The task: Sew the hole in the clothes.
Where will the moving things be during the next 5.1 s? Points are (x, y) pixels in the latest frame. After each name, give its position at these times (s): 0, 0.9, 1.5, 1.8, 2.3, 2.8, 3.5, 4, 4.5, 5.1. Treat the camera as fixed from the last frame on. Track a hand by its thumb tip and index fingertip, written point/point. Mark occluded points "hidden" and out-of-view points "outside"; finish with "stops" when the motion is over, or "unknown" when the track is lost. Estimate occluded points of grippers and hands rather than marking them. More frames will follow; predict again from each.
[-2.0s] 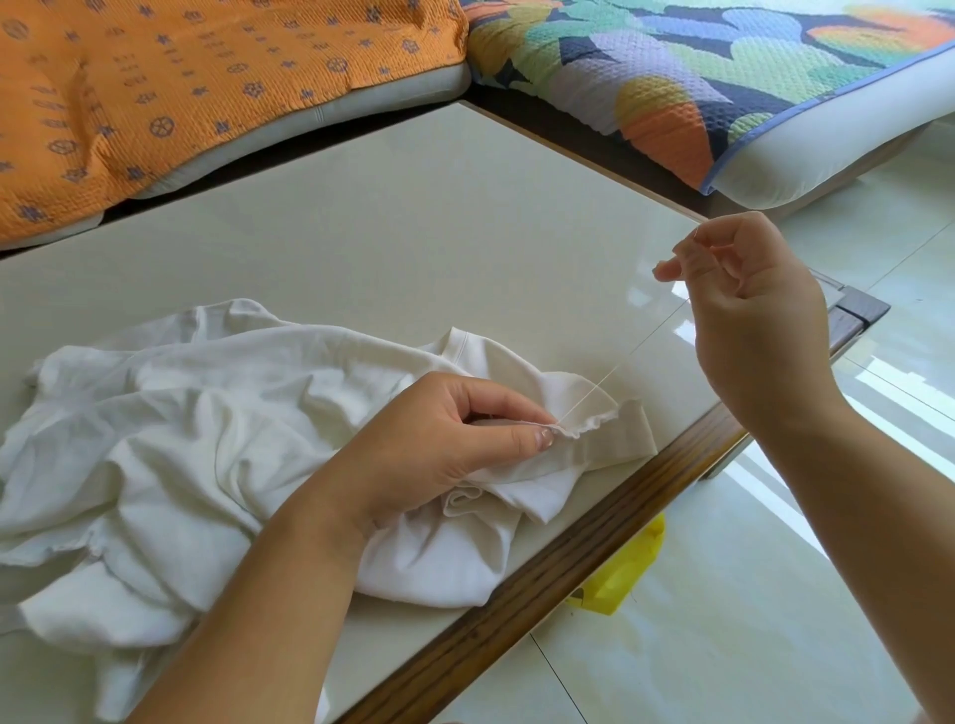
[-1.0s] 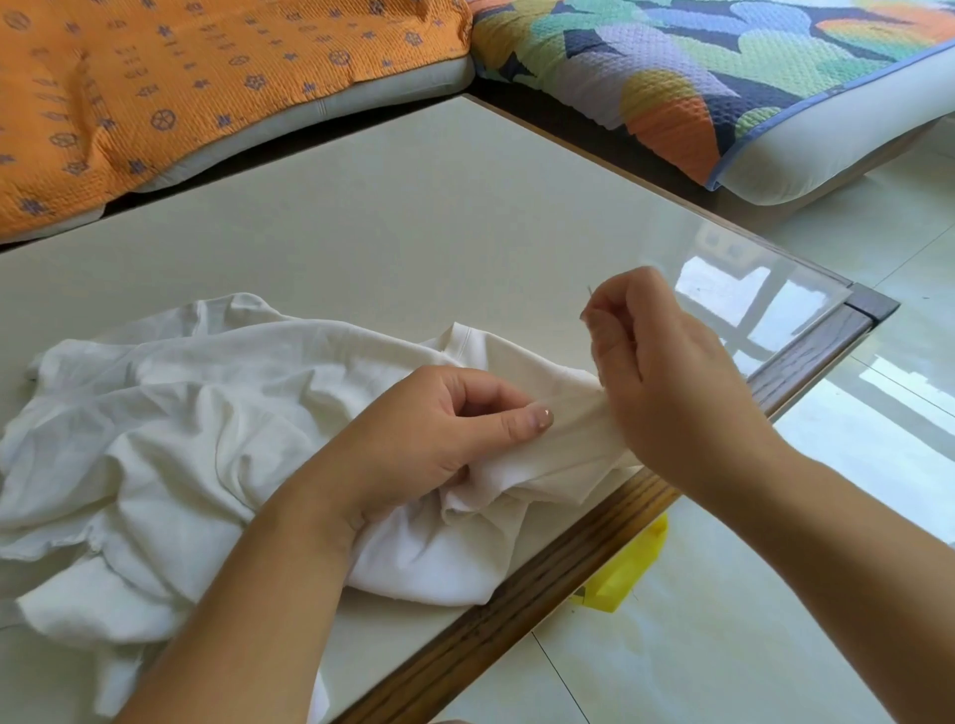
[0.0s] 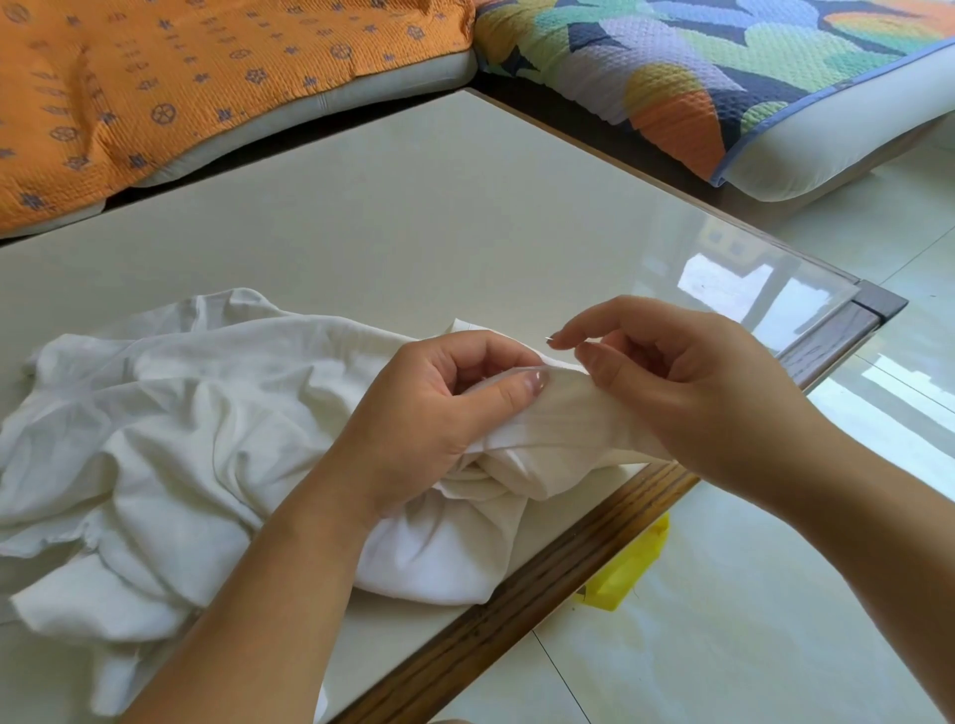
sewing needle with white thread: (576, 345) (565, 375) (552, 376) (553, 380) (555, 379) (567, 349) (717, 225) (713, 226) (550, 352) (554, 378)
left hand: (538, 383)/(551, 382) (535, 382)/(551, 381) (552, 395)/(552, 391) (556, 400)/(557, 399) (553, 397)/(555, 398) (550, 398)/(553, 396) (555, 403)/(559, 402) (552, 425)/(554, 434) (535, 399)/(541, 408) (525, 392)/(535, 390)
right hand: (578, 348)/(551, 360) (584, 377)/(560, 394) (558, 375)/(550, 375) (558, 372)/(554, 385) (555, 373)/(545, 371) (574, 343)/(571, 350) (727, 226)/(722, 229) (727, 226)/(719, 232) (565, 360)/(563, 367) (572, 379)/(570, 403)

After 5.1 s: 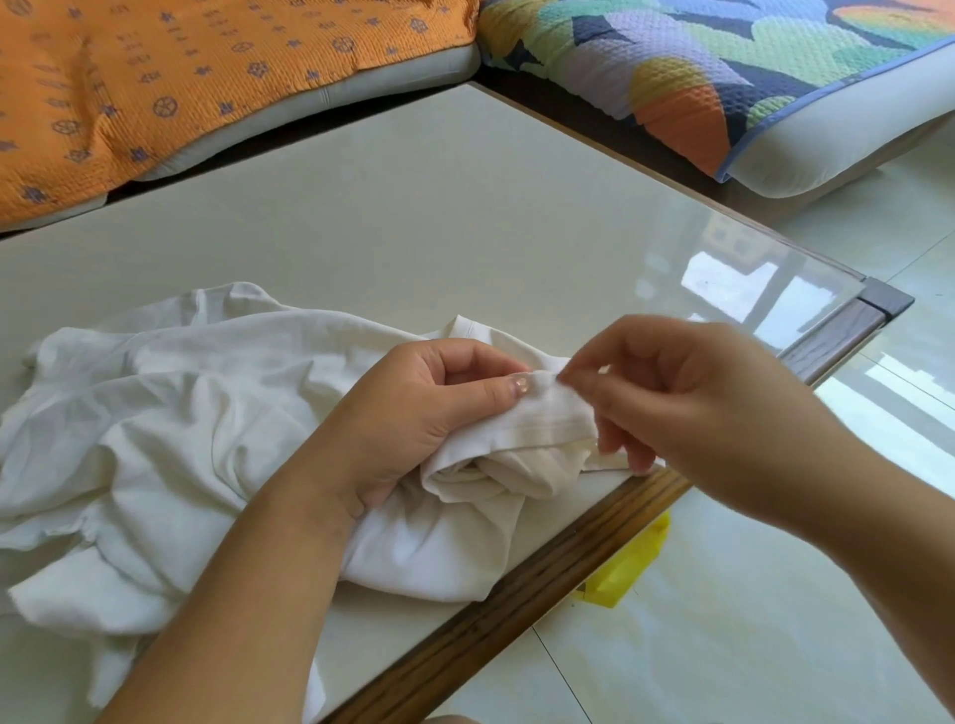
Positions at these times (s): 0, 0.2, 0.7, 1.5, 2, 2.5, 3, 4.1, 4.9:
sewing needle with white thread: (555, 375) (552, 393) (541, 387) (545, 365) (546, 356) (556, 359) (560, 361) (655, 239) (704, 217)
left hand: (526, 388)/(536, 386) (527, 388)/(535, 382) (525, 392)/(527, 381) (528, 404)/(557, 389) (547, 394)/(564, 390) (550, 401)/(567, 393) (552, 413)/(570, 404) (554, 411)/(571, 405) (553, 413)/(565, 414)
right hand: (573, 376)/(572, 399) (565, 397)/(562, 420) (561, 395)/(554, 418) (547, 374)/(556, 375) (555, 356)/(559, 376) (550, 355)/(558, 388) (555, 348)/(572, 386) (641, 262)/(630, 270) (711, 236)/(697, 227)

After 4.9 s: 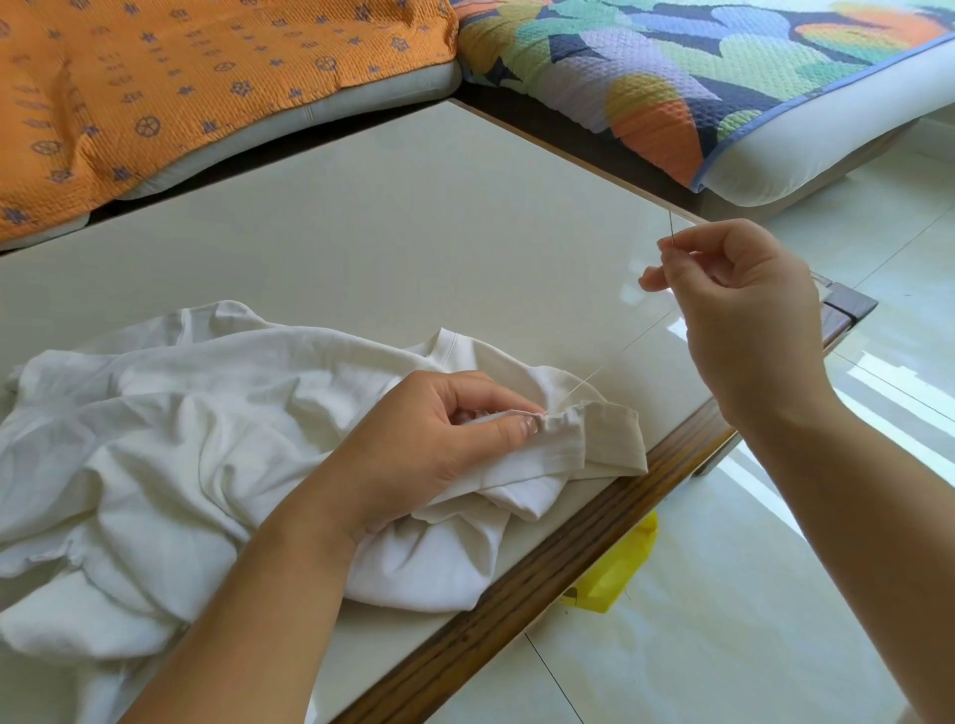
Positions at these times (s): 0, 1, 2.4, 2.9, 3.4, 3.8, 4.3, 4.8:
sewing needle with white thread: (671, 230) (561, 311) (543, 396) (545, 394) (529, 376) (520, 382) (558, 338) (676, 256)
left hand: (533, 422)/(545, 423) (508, 401)/(514, 401) (521, 395)/(523, 394) (520, 398)/(524, 398) (530, 383)/(537, 398) (527, 408)/(527, 415) (538, 413)/(547, 404) (535, 410)/(545, 412)
right hand: (679, 248)/(665, 240) (575, 332)/(563, 342) (564, 395)/(537, 400) (564, 400)/(539, 409) (544, 405)/(545, 412) (542, 397)/(517, 387) (568, 319)/(571, 330) (684, 242)/(660, 247)

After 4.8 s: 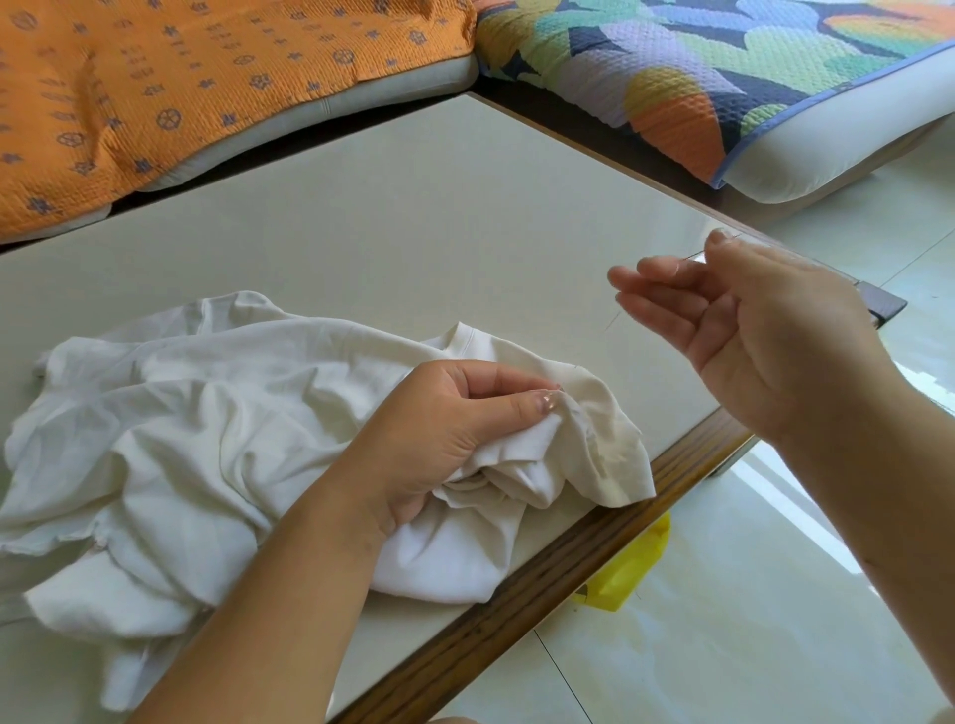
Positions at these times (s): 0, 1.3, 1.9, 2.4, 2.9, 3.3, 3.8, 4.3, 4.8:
sewing needle with white thread: (701, 251) (548, 390) (551, 392) (574, 378) (548, 394) (541, 394) (540, 393) (536, 390) (531, 389)
left hand: (555, 405)/(564, 407) (522, 389)/(532, 385) (525, 390)/(528, 386) (532, 386)/(526, 384) (520, 380)/(526, 384) (527, 384)/(526, 385) (534, 391)/(530, 386) (517, 381)/(533, 393) (517, 383)/(532, 392)
right hand: (711, 237)/(685, 242) (574, 420)/(558, 422) (586, 418)/(563, 420) (604, 405)/(584, 411) (583, 419)/(560, 423) (577, 414)/(554, 422) (574, 401)/(549, 403) (581, 411)/(545, 410) (576, 411)/(544, 418)

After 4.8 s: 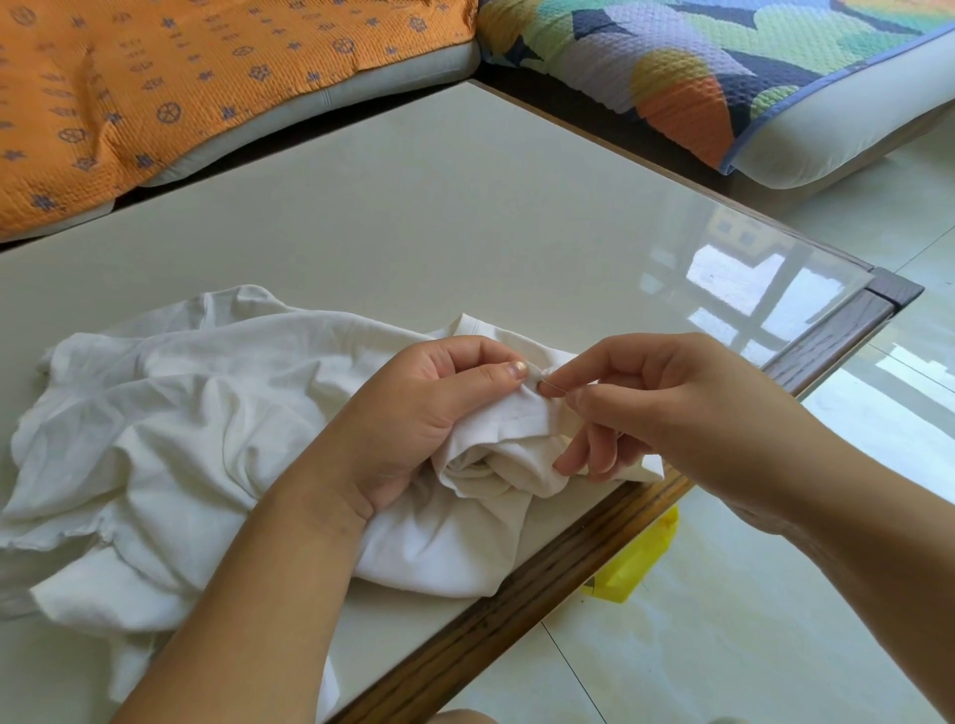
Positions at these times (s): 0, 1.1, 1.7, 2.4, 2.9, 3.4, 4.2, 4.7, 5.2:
sewing needle with white thread: (536, 381) (539, 369) (530, 365) (533, 352) (559, 312) (691, 186) (630, 234) (555, 335) (595, 323)
left hand: (521, 375)/(537, 384) (541, 388)/(557, 394) (560, 387)/(551, 393) (543, 376)/(546, 376) (552, 375)/(554, 376) (557, 394)/(562, 395) (548, 405)/(563, 403) (522, 368)/(530, 377) (517, 360)/(525, 363)
right hand: (582, 402)/(549, 410) (557, 378)/(542, 362) (537, 362)/(546, 375) (563, 371)/(544, 343) (578, 293)/(570, 302) (694, 198)/(679, 198) (639, 235)/(631, 243) (573, 332)/(565, 335) (608, 318)/(601, 326)

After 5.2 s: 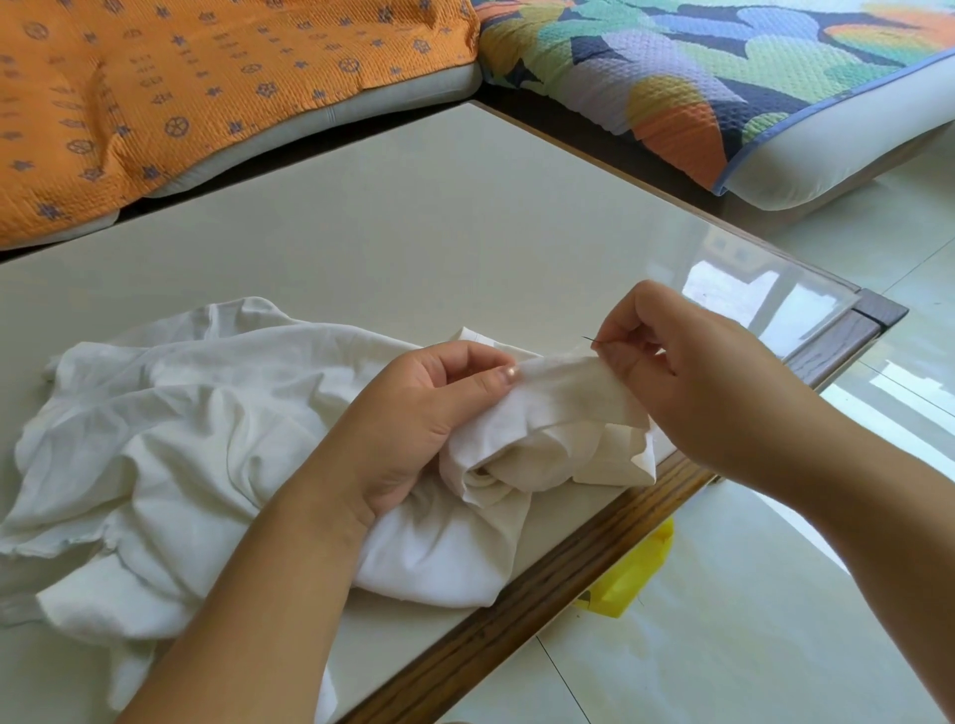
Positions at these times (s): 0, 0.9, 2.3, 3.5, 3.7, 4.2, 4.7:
sewing needle with white thread: (591, 340) (541, 384) (544, 387) (565, 357) (578, 333) (679, 241) (696, 234)
left hand: (516, 375)/(524, 378) (523, 381)/(528, 372) (520, 377)/(531, 374) (561, 407)/(560, 409) (560, 406)/(563, 394) (562, 425)/(568, 418) (551, 440)/(561, 439)
right hand: (604, 335)/(597, 344) (552, 387)/(551, 406) (556, 388)/(559, 408) (547, 371)/(557, 387) (575, 316)/(588, 335) (654, 255)/(656, 267) (679, 243)/(689, 252)

